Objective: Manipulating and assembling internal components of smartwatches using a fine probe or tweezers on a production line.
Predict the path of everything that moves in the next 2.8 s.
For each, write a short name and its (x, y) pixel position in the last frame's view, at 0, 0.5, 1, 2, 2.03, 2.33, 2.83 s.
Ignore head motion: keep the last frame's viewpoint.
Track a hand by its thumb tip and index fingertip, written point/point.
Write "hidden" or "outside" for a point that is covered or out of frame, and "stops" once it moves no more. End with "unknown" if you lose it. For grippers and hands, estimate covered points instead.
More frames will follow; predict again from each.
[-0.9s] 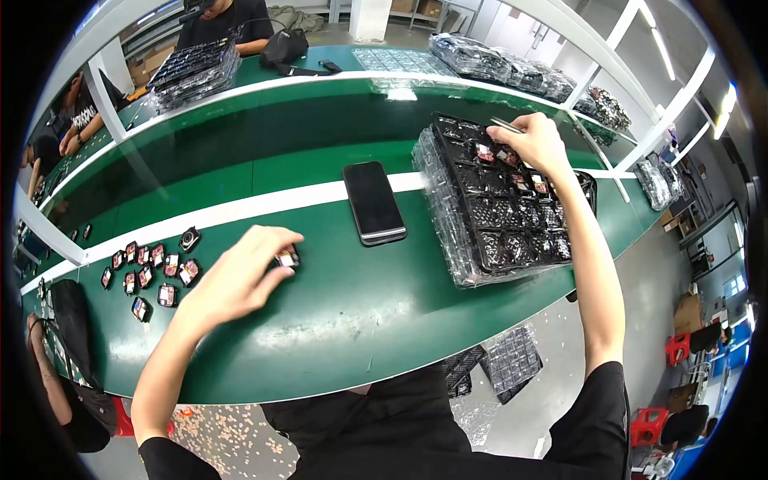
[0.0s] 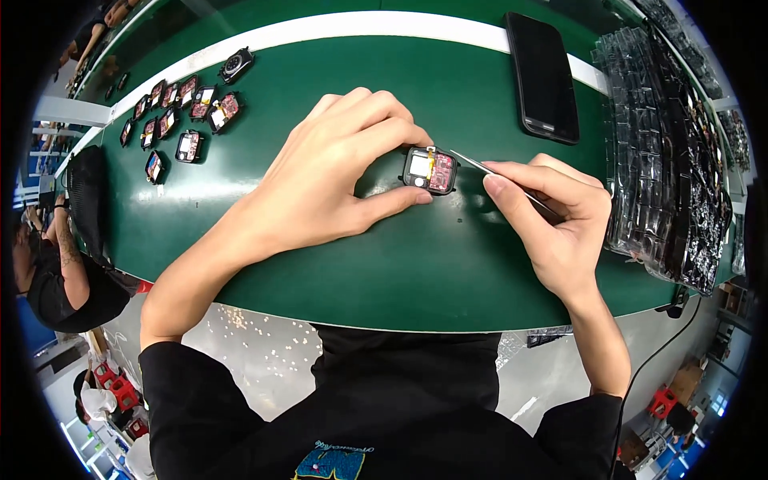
open black smartwatch case with red circuit board: (428, 170) (429, 192) (429, 188) (424, 190) (423, 190) (419, 196) (416, 199)
metal tweezers: (504, 182) (492, 204) (485, 196) (472, 194) (472, 194) (487, 209) (485, 212)
left hand: (411, 203)/(424, 145) (407, 230)/(427, 164) (406, 224)/(425, 162) (402, 225)/(421, 161) (400, 226)/(419, 161) (389, 234)/(412, 165) (394, 236)/(416, 173)
right hand: (491, 183)/(490, 163) (486, 202)/(478, 188) (486, 202)/(480, 174) (483, 201)/(475, 179) (483, 202)/(475, 179) (481, 210)/(474, 190) (478, 212)/(468, 193)

